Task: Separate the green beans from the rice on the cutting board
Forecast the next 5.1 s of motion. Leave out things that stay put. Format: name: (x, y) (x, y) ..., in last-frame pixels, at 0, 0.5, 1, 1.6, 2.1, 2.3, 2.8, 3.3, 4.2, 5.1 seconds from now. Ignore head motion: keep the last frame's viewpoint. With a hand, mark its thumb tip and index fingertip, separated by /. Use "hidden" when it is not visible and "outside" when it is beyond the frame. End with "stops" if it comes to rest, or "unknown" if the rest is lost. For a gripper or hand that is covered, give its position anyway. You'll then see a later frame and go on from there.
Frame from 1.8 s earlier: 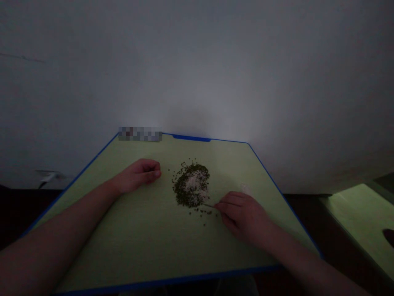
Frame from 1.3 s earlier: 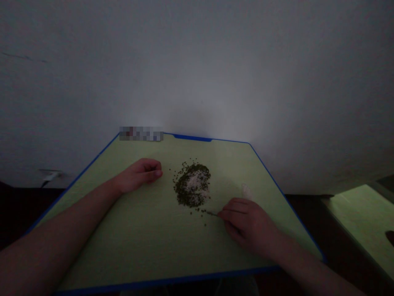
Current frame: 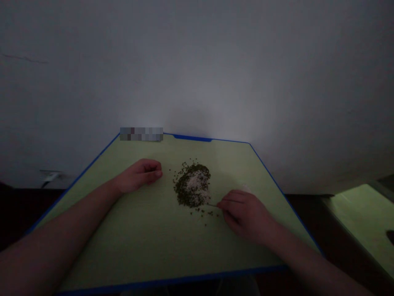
clear plastic scraper: (214, 206) (215, 204) (215, 211) (211, 206) (212, 215) (208, 212) (208, 210) (209, 211) (207, 210) (196, 216)
small cluster of green beans: (206, 213) (206, 213) (206, 212) (207, 213) (206, 215) (205, 216) (205, 217) (205, 217) (203, 217) (195, 216)
right hand: (225, 210)/(215, 210) (226, 209)/(216, 209) (225, 214)/(216, 214) (222, 212)/(213, 211) (222, 219)/(213, 220) (219, 218)/(211, 218) (218, 216)/(210, 216) (220, 216)/(211, 216) (218, 217)/(210, 217) (208, 222)/(199, 222)

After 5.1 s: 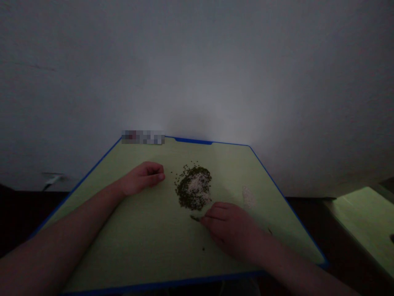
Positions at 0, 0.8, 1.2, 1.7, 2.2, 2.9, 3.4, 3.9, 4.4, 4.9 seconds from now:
clear plastic scraper: (198, 219) (204, 222) (181, 243) (201, 258) (223, 229) (210, 262) (202, 259) (205, 267) (198, 265) (219, 255)
small cluster of green beans: (196, 219) (202, 231) (193, 248) (199, 257) (206, 250) (206, 273) (202, 276) hidden hidden hidden
right hand: (209, 226)/(200, 225) (214, 232)/(203, 229) (193, 239)/(179, 244) (209, 267)/(201, 274) (230, 222)/(220, 217) (222, 253)/(206, 251) (216, 250)/(201, 247) (217, 256)/(201, 254) (213, 257)/(196, 253) (243, 261)/(225, 250)

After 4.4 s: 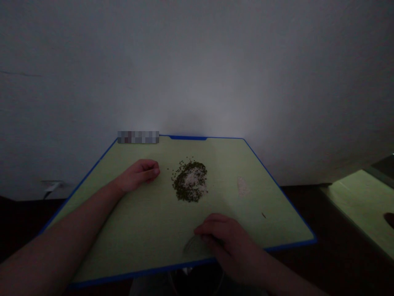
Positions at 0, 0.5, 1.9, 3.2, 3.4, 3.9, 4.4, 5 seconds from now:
clear plastic scraper: (196, 246) (214, 235) (214, 200) (209, 215) (198, 217) (215, 208) (201, 208) (214, 202)
right hand: (209, 238)/(194, 236) (236, 239)/(219, 230) (229, 206)/(217, 200) (227, 219)/(212, 217) (217, 216)/(203, 216) (233, 216)/(220, 211) (211, 220)/(201, 213) (229, 215)/(216, 209)

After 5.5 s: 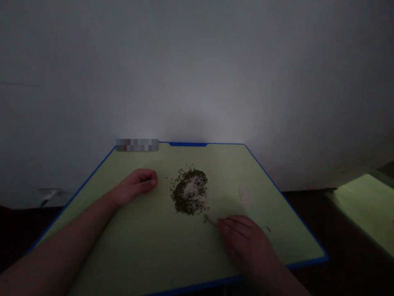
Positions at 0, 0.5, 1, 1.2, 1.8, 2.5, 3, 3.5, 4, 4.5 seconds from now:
clear plastic scraper: (211, 220) (212, 219) (211, 219) (212, 215) (211, 218) (210, 222) (207, 222) (204, 223) (209, 219) (201, 221)
small cluster of green beans: hidden hidden hidden hidden (202, 214) (202, 214) (202, 217) (202, 223) (200, 228) (200, 228)
right hand: (227, 232)/(215, 224) (226, 230)/(215, 222) (225, 227)/(213, 221) (225, 224)/(214, 218) (226, 226)/(213, 220) (226, 232)/(213, 225) (223, 231)/(210, 224) (219, 233)/(205, 227) (224, 227)/(211, 221) (216, 237)/(203, 228)

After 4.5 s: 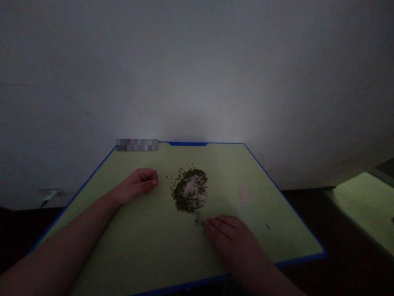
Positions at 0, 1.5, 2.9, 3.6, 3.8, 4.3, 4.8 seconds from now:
clear plastic scraper: (201, 220) (210, 211) (207, 224) (226, 181) (218, 180) (209, 190) (216, 186)
right hand: (216, 234)/(203, 226) (222, 226)/(211, 218) (220, 238)/(207, 230) (234, 177)/(230, 179) (223, 177)/(220, 179) (214, 186)/(209, 189) (221, 181)/(217, 184)

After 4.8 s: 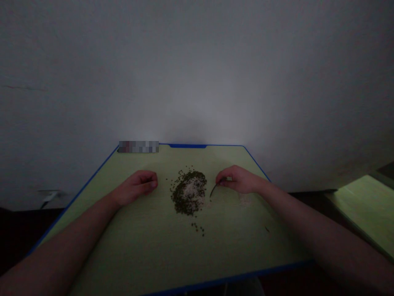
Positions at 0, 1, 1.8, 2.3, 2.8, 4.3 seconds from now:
clear plastic scraper: (215, 188) (210, 190) (216, 205) (222, 218) (212, 220) (219, 207)
right hand: (221, 183)/(216, 186) (217, 186)/(211, 188) (220, 195)/(216, 201) (231, 215)/(225, 221) (213, 221)/(214, 222) (223, 223)/(220, 216)

